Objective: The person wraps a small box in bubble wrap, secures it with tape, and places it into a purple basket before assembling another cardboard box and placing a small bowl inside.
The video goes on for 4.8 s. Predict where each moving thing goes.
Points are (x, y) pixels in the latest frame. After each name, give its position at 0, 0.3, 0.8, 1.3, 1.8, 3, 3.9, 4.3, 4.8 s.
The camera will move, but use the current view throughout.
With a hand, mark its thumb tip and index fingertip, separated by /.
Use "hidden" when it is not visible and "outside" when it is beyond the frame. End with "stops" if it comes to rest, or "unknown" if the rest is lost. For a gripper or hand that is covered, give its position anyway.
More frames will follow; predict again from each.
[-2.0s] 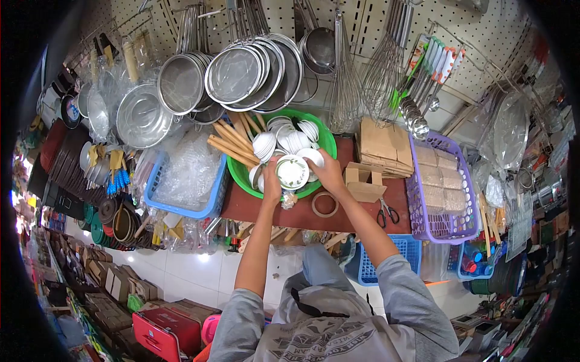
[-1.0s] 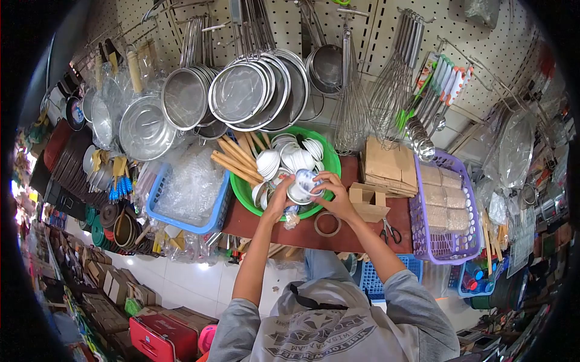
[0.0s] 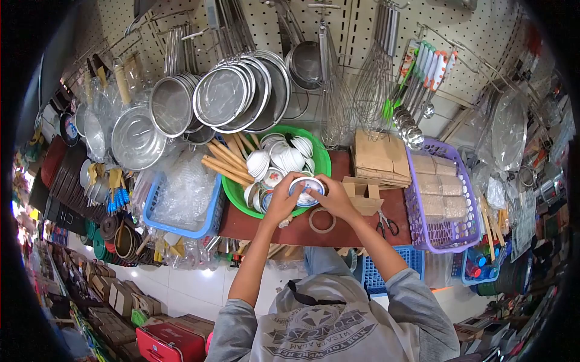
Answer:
small blue-patterned bowl: (306, 190) (357, 183) (370, 201) (372, 206) (386, 212) (365, 205) (379, 201) (371, 215) (367, 220)
small cardboard box: (362, 195) (362, 195) (363, 208) (364, 214) stops
left hand: (304, 185)/(305, 179) (348, 198)/(341, 172) (351, 219)/(353, 209) (354, 226)/(355, 221) (357, 222)/(349, 214) (351, 230)/(353, 192) (356, 225)/(349, 192) (355, 226)/(345, 195) (355, 226)/(350, 194)
right hand: (308, 193)/(311, 184) (359, 185)/(364, 177) (371, 202)/(373, 194) (374, 205)/(377, 201) (389, 210)/(392, 207) (368, 206)/(369, 201) (383, 199)/(382, 197) (376, 210)/(380, 206) (369, 210)/(370, 203)

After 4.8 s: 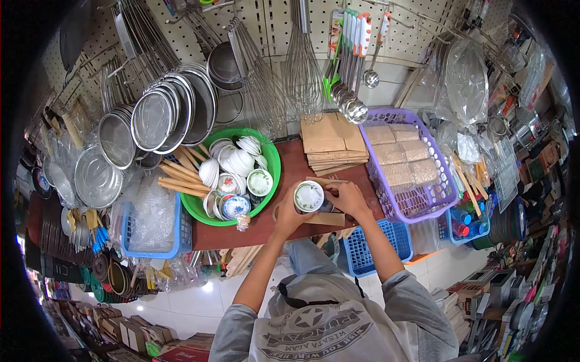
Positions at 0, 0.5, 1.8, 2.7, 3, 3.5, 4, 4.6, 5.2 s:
small red-patterned bowl: hidden hidden (311, 196) (323, 195) (324, 201) (323, 200) (323, 200) (323, 200) hidden
left hand: (316, 213)/(302, 183) (317, 211)/(307, 181) (318, 212)/(305, 182) (323, 216)/(311, 183) (322, 216)/(309, 184) (321, 215)/(309, 185) (319, 213)/(296, 183) (325, 218)/(315, 194) (314, 200)/(303, 185)
right hand: (328, 194)/(328, 187) (323, 187)/(327, 182) (332, 195)/(333, 190) (334, 190)/(335, 186) (333, 195)/(334, 192) (357, 183)/(352, 174) (336, 200)/(343, 178) (338, 198)/(345, 178) (348, 197)/(343, 192)

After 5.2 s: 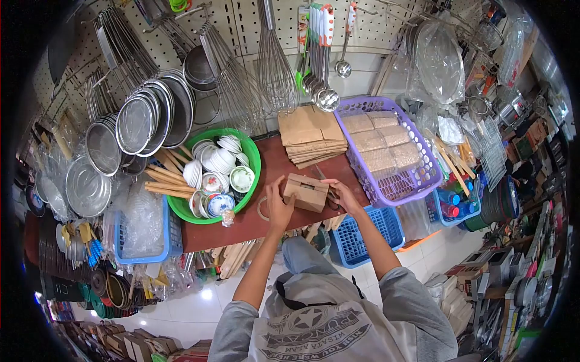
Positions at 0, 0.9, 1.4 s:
small cardboard box: (305, 193) (292, 187) (289, 185)
left hand: (296, 191)/(283, 177) (293, 188)/(277, 167) (289, 184)/(276, 166)
right hand: (330, 185)/(324, 181) (296, 194)/(307, 191) (297, 190)/(307, 181)

